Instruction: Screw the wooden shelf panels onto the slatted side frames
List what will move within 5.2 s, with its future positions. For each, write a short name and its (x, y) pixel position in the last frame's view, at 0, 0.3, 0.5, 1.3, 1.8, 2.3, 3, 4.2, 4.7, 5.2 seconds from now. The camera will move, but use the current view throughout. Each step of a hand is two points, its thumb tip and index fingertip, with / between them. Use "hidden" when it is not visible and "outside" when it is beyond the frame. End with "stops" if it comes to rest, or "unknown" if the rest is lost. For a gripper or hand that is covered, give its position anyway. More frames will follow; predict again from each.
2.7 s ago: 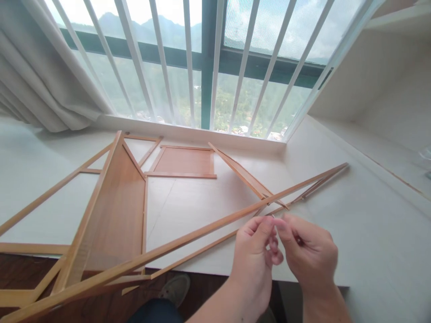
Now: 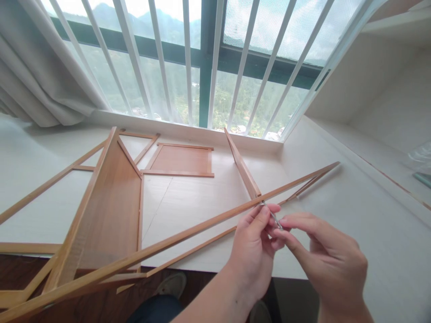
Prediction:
right hand: (281, 233)/(281, 229) (281, 221)/(276, 234) (282, 220)/(280, 229) (277, 219)/(268, 231) (277, 229)/(276, 222) (281, 214)/(279, 224) (278, 218)/(269, 237) (277, 228)/(282, 223) (279, 218)/(270, 231) (277, 232)/(280, 223)

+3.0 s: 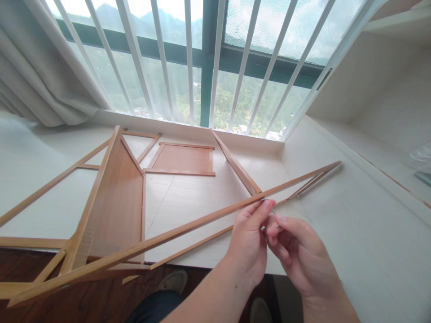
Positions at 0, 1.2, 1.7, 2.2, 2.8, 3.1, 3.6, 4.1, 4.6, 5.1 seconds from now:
right hand: (277, 215)/(268, 233) (276, 224)/(281, 220) (278, 214)/(269, 227) (276, 228)/(279, 219) (278, 224)/(279, 223) (278, 220)/(278, 227) (274, 220)/(278, 216) (277, 219)/(275, 211) (276, 222)/(264, 222) (277, 221)/(275, 214)

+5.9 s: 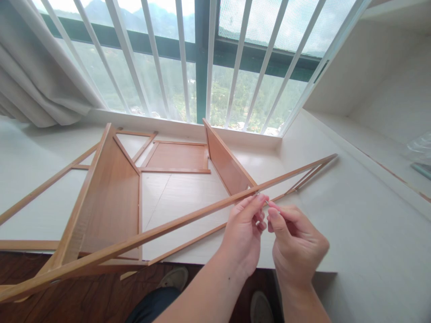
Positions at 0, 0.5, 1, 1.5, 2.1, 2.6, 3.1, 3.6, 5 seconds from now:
small metal hex key: (267, 203) (267, 204) (265, 204) (265, 205) (263, 199) (262, 197) (262, 196) (264, 198) (248, 206)
left hand: (265, 194)/(265, 201) (263, 194)/(267, 199) (263, 194)/(266, 197) (263, 194)/(265, 198) (255, 198)/(259, 212) (255, 206)/(255, 214) (257, 209)/(253, 213) (249, 204)/(249, 205) (239, 214)/(240, 196)
right hand: (270, 211)/(268, 211) (275, 215)/(269, 209) (272, 216)/(266, 207) (268, 215)/(264, 209) (273, 217)/(263, 209) (270, 214)/(265, 204) (266, 211)/(263, 206) (272, 217)/(264, 210) (252, 203)/(245, 214)

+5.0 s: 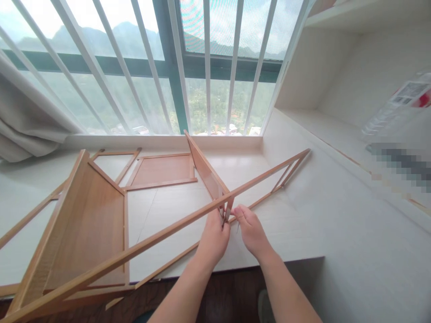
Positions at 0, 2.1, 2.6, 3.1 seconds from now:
right hand: (234, 207)/(230, 219) outside unknown

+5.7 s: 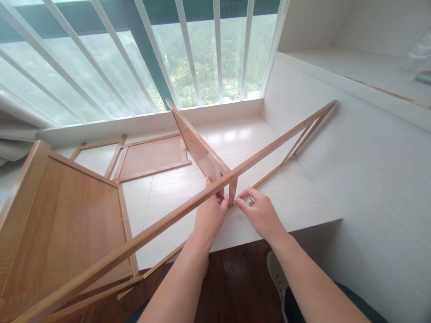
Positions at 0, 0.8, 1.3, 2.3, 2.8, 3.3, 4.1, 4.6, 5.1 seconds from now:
smaller wooden shelf panel: hidden (207, 162) (205, 171) (203, 175) (205, 175) (204, 177) (205, 181) (203, 186) (209, 221)
long wooden side frame: (189, 206) (185, 210) (184, 222) (185, 222) (185, 223) (184, 224) (185, 226) (186, 225) (186, 215)
small metal screw: (235, 203) (240, 229) (230, 230) (231, 233) (231, 233) (231, 233) (231, 231) (230, 233) (229, 236)
right hand: (238, 200)/(239, 204) (242, 233)/(244, 237) (234, 239)/(235, 244) (233, 234)/(233, 240) (234, 234)/(233, 238) (233, 234)/(233, 239) (234, 231)/(235, 225) (233, 234)/(232, 228) (238, 235)/(236, 219)

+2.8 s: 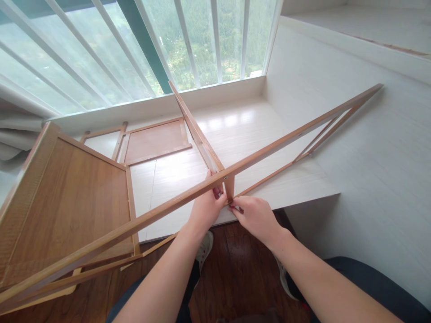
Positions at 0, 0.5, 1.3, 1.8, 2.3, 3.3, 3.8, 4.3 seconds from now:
smaller wooden shelf panel: (200, 141) (199, 143) (200, 143) (197, 144) (200, 166) stops
long wooden side frame: (187, 196) (186, 196) (187, 197) (187, 197) (187, 188) (183, 188) (183, 197) (186, 194)
small metal screw: (230, 206) (231, 207) (231, 206) (230, 207) (229, 209) (226, 214) (226, 220) (225, 218)
left hand: (224, 193)/(224, 193) (226, 193)/(223, 186) (226, 194)/(224, 185) (227, 195)/(224, 188) (220, 199)/(216, 189) (225, 216)/(226, 210) (227, 223)/(227, 216) (225, 224)/(223, 215)
right hand: (234, 207)/(233, 211) (233, 207)/(233, 212) (233, 206)/(235, 200) (233, 208)/(232, 203) (237, 209)/(236, 195) (234, 219)/(232, 210) (239, 230)/(234, 213) (250, 229)/(244, 216)

